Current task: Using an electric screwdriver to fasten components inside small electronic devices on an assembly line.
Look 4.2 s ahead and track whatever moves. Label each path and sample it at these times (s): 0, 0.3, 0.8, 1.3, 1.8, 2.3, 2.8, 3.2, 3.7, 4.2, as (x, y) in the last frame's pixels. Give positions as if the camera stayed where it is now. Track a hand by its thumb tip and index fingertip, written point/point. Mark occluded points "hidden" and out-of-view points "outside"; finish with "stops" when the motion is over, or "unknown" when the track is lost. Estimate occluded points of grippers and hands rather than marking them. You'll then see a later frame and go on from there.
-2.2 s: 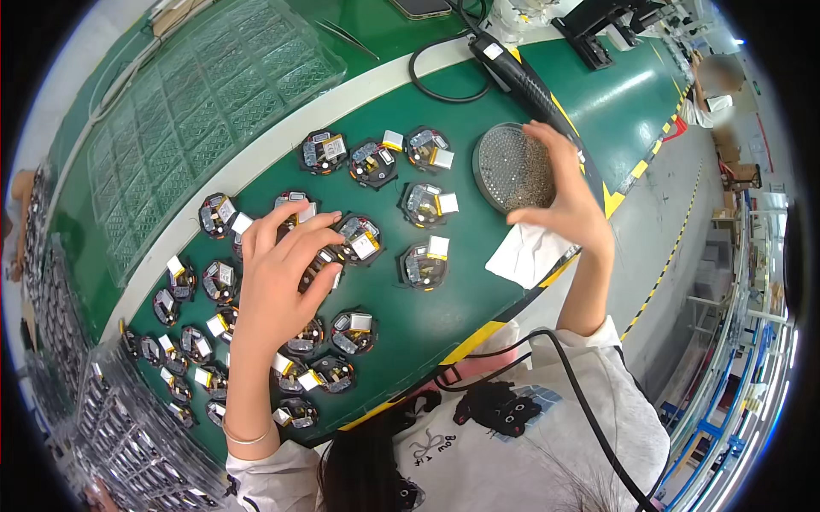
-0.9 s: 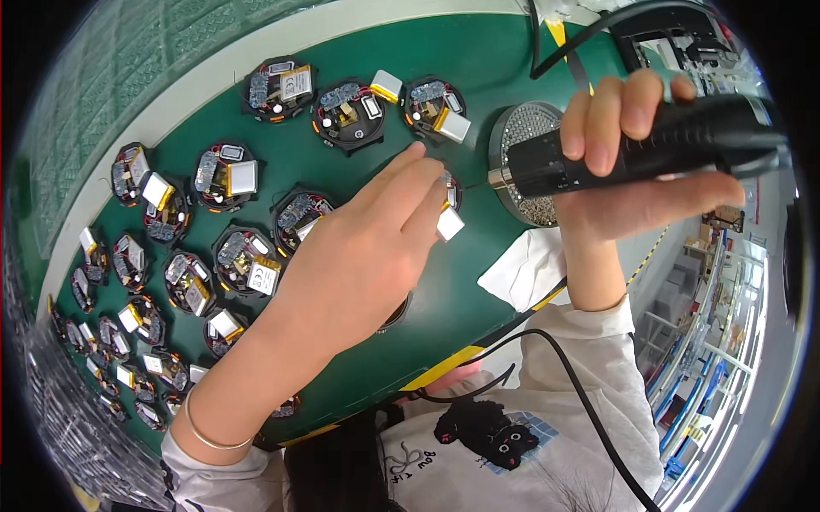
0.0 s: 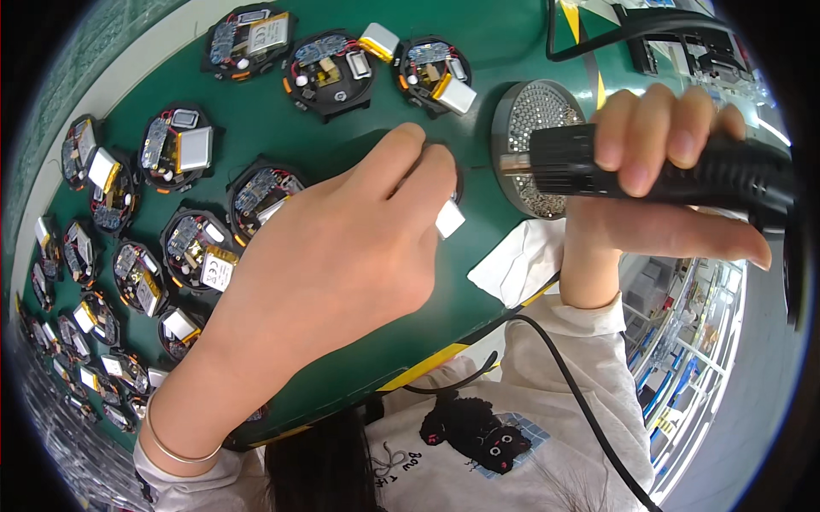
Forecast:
black electric screwdriver: (653, 166) (678, 176) (659, 171) (649, 217) (634, 225) (625, 215) (640, 221) (642, 236) (634, 255) (632, 244)
round black device with silver battery: (438, 188) (452, 185) (455, 186) (458, 187) (460, 191) (459, 186) (433, 186) (433, 186) (437, 194) (432, 199)
left hand: (394, 237)/(422, 184) (408, 247)/(440, 186) unknown
right hand: (748, 300)/(752, 134) (741, 327)/(763, 181) (731, 322)/(751, 159) (720, 377)/(757, 215) (703, 399)/(745, 232) (706, 379)/(740, 205) (742, 341)/(738, 206) (742, 358)/(745, 223) (734, 375)/(746, 251) (724, 387)/(711, 275)

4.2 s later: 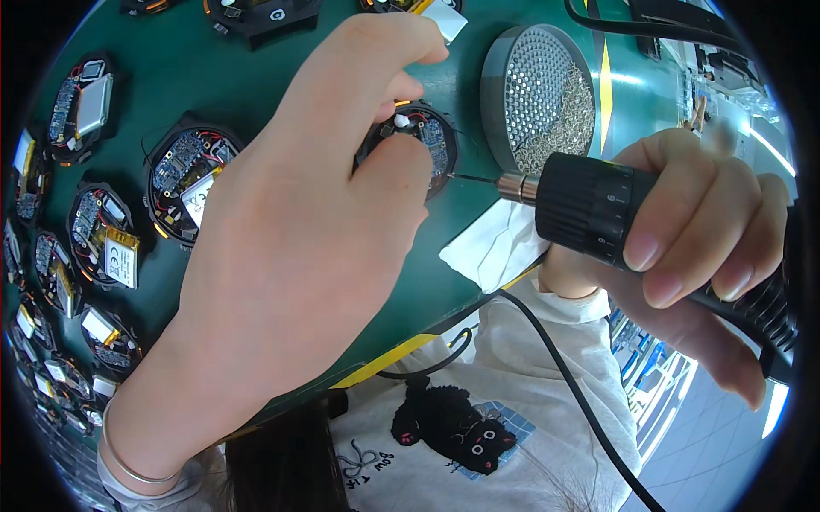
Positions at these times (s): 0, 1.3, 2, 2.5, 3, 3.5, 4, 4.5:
black electric screwdriver: (664, 237) (668, 231) (692, 235) (680, 236) (667, 236) (662, 262) (675, 264) (677, 272)
round black device with silver battery: (410, 150) (399, 153) (406, 152) (395, 159) (415, 158) (417, 163) (420, 170) (423, 177)
left hand: (393, 203)/(422, 166) (378, 202)/(398, 175) (358, 218)/(389, 191) (395, 224)/(430, 204) (383, 207)/(415, 178) (401, 194)/(462, 155) (381, 184)/(433, 120) (370, 204)/(504, 164)
right hand: (730, 411)/(747, 292) (732, 423)/(749, 309) (750, 408)/(754, 318) unknown

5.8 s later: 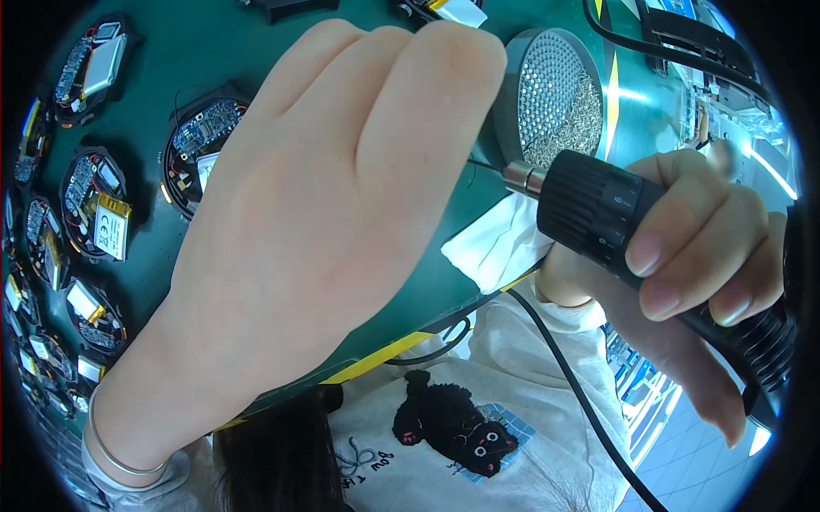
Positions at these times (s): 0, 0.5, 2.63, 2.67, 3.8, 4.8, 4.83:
black electric screwdriver: (664, 243) (665, 246) (706, 163) (706, 161) (677, 225) (735, 182) (740, 176)
round black device with silver battery: hidden hidden (436, 141) (433, 140) (442, 152) (424, 98) (423, 96)
left hand: (379, 185)/(465, 80) (388, 186)/(449, 126) (392, 195)/(430, 142) (393, 195)/(431, 142) (397, 192)/(434, 134) (419, 156)/(452, 101) (422, 134)/(460, 71)
right hand: (704, 444)/(735, 323) (699, 456)/(757, 337) (733, 319)/(722, 144) (739, 326)/(733, 157) unknown

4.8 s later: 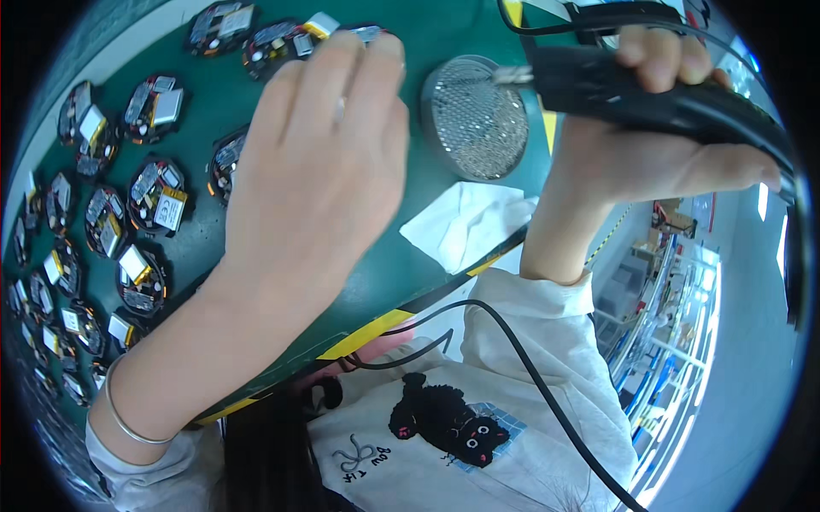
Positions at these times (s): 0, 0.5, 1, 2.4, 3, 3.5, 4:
black electric screwdriver: (660, 100) (679, 82) (639, 107) (587, 140) (621, 130) (607, 113) (600, 116)
round black device with silver battery: (346, 112) (335, 94) stops
round black device with silver battery: (365, 38) (365, 38) (367, 31) (390, 148) stops
white tissue: (466, 224) (494, 215) (491, 248) stops
left hand: (368, 147)/(379, 92) (456, 298)/(485, 239) (354, 133)/(382, 53) (348, 213)/(394, 145) (347, 208)/(396, 147) (348, 206)/(398, 145) (355, 202)/(397, 149)

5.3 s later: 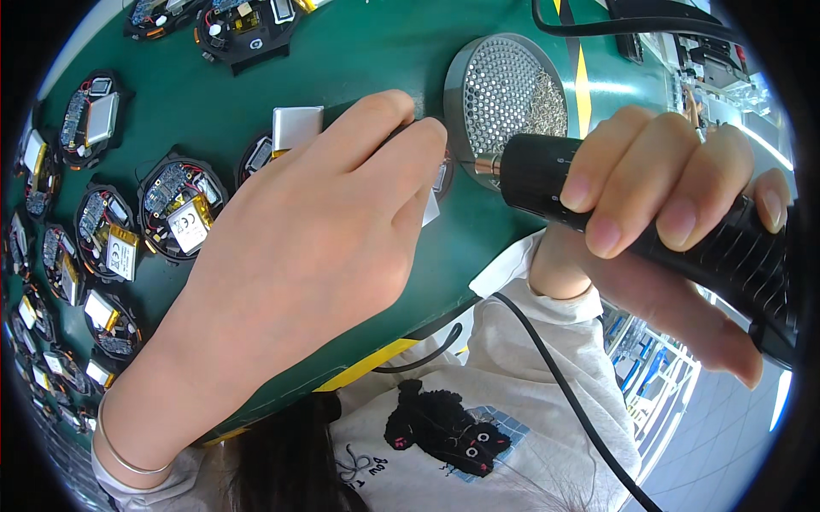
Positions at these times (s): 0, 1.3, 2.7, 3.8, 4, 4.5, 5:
black electric screwdriver: (647, 207) (650, 188) (636, 212) (643, 198) (640, 196) (646, 218) (639, 234)
round black device with silver battery: (420, 163) (398, 162) (394, 163) (409, 161) stops
left hand: (360, 237)/(410, 168) (382, 193)/(401, 180) (386, 218)/(394, 175) (377, 219)/(389, 172) (378, 218)/(385, 170) (373, 216)/(393, 164) (368, 214)/(387, 159)
right hand: (706, 413)/(783, 218) (768, 299)/(749, 174) (700, 406)/(780, 229) (729, 395)/(770, 224) (728, 388)/(767, 217) (710, 404)/(769, 277) (690, 423)/(766, 299)

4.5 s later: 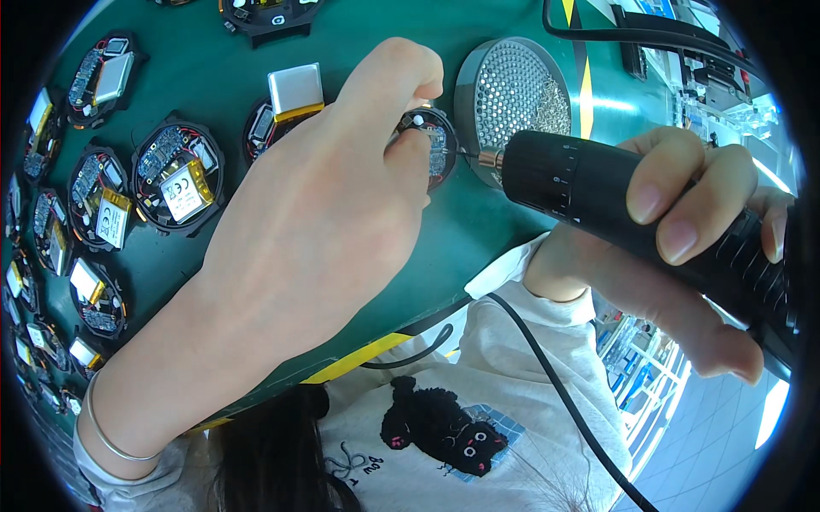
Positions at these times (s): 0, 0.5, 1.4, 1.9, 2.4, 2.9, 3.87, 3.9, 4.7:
black electric screwdriver: (653, 215) (649, 228) (642, 176) (653, 189) (642, 194) (636, 177) (628, 170) (629, 171) (620, 181)
round black device with silver battery: (422, 147) (416, 146) (406, 145) stops
left hand: (379, 202)/(407, 149) (374, 200)/(401, 144) (408, 194)/(436, 148) (408, 196)/(424, 176) (409, 205)/(430, 163) (388, 195)/(418, 144) (406, 180)/(430, 104) (403, 178)/(426, 100) (377, 175)/(409, 110)
right hand: (713, 397)/(769, 268) (695, 415)/(770, 281) (746, 309)/(767, 156) (761, 301)/(761, 175) (750, 323)/(767, 174) unknown

